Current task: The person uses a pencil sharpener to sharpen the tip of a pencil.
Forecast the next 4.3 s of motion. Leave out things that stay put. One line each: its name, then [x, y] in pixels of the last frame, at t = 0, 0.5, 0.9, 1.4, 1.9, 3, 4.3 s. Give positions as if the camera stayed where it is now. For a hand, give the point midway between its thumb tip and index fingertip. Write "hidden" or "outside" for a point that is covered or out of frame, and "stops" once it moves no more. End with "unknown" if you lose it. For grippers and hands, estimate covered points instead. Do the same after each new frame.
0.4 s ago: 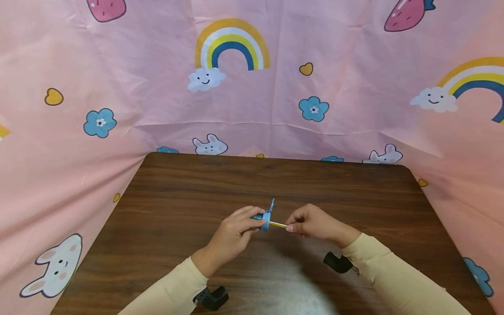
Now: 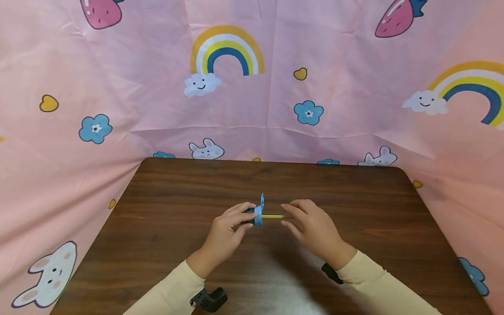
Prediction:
blue pencil sharpener with flip lid: [255, 215] [258, 218] [259, 226] [256, 219] [256, 218] [257, 221] [260, 230]
yellow pencil: [285, 217] [288, 219] [288, 232] [287, 221] [286, 218] [287, 223] [289, 235]
left hand: [248, 219] [251, 221] [251, 229] [250, 223] [249, 221] [250, 225] [252, 234]
right hand: [273, 216] [277, 216] [274, 236] [270, 219] [274, 218] [270, 221] [276, 239]

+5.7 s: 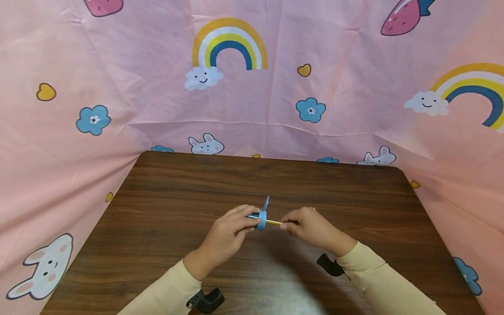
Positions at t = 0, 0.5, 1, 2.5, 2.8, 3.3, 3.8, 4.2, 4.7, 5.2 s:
yellow pencil: [287, 225] [285, 215] [287, 224] [287, 221] [290, 228] [289, 222] [287, 215] [289, 225] [289, 227] [286, 218]
right hand: [271, 227] [272, 214] [272, 227] [275, 221] [277, 232] [271, 216] [274, 215] [273, 228] [273, 230] [270, 214]

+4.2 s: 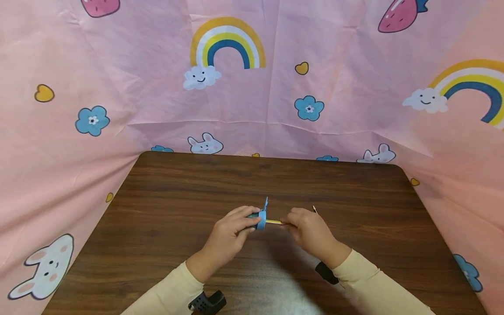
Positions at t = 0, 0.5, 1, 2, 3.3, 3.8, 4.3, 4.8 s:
yellow pencil: [287, 223] [288, 225] [285, 216] [289, 232] [288, 217] [286, 226] [286, 220] [284, 212]
right hand: [272, 227] [271, 229] [269, 212] [275, 235] [275, 216] [271, 227] [268, 219] [270, 212]

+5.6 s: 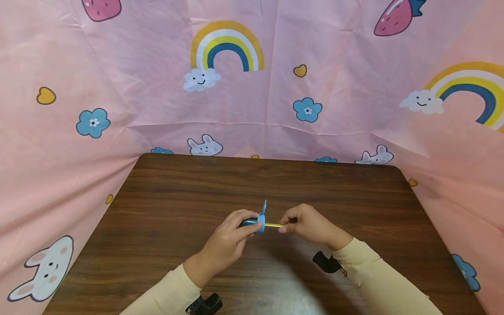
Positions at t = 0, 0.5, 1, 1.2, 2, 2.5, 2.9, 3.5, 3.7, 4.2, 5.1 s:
blue pencil sharpener with flip lid: [257, 223] [255, 218] [254, 218] [255, 219] [252, 215] [253, 216] [256, 220] [254, 218] [252, 216] [254, 219] [251, 214]
yellow pencil: [287, 227] [285, 220] [284, 217] [285, 221] [283, 217] [284, 216] [285, 224] [284, 219] [282, 215] [285, 221] [281, 214]
left hand: [249, 228] [248, 224] [248, 220] [248, 221] [246, 220] [247, 218] [249, 225] [248, 223] [246, 219] [247, 222] [245, 219]
right hand: [271, 231] [267, 221] [272, 215] [270, 220] [266, 215] [273, 213] [269, 229] [267, 216] [270, 213] [272, 223] [267, 213]

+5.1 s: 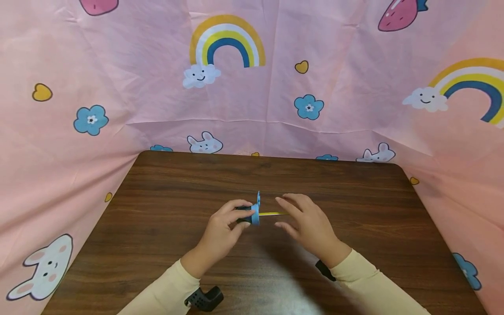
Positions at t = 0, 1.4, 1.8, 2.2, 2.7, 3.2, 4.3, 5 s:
blue pencil sharpener with flip lid: [251, 214] [255, 219] [253, 214] [255, 216] [261, 224] [254, 216] [258, 221] [260, 219]
yellow pencil: [282, 214] [284, 220] [284, 213] [286, 217] [290, 230] [284, 217] [288, 226] [290, 222]
left hand: [246, 218] [249, 225] [247, 217] [249, 219] [253, 228] [247, 221] [251, 226] [253, 224]
right hand: [268, 212] [268, 221] [273, 211] [274, 214] [275, 233] [268, 214] [273, 229] [275, 225]

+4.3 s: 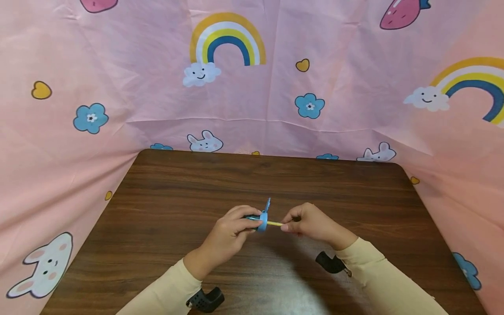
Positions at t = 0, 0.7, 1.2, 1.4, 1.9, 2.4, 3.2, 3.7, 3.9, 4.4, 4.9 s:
blue pencil sharpener with flip lid: [258, 220] [260, 218] [263, 222] [264, 223] [258, 216] [257, 219] [256, 217] [251, 211] [250, 212] [247, 209] [244, 208]
yellow pencil: [288, 226] [290, 222] [292, 224] [293, 225] [288, 217] [287, 223] [294, 221] [296, 215] [299, 213] [304, 212] [309, 210]
left hand: [251, 225] [253, 223] [254, 227] [254, 228] [250, 221] [249, 223] [246, 222] [244, 218] [244, 218] [241, 213] [238, 208]
right hand: [273, 229] [275, 225] [278, 227] [278, 228] [272, 216] [274, 226] [284, 225] [285, 218] [286, 216] [291, 214] [298, 211]

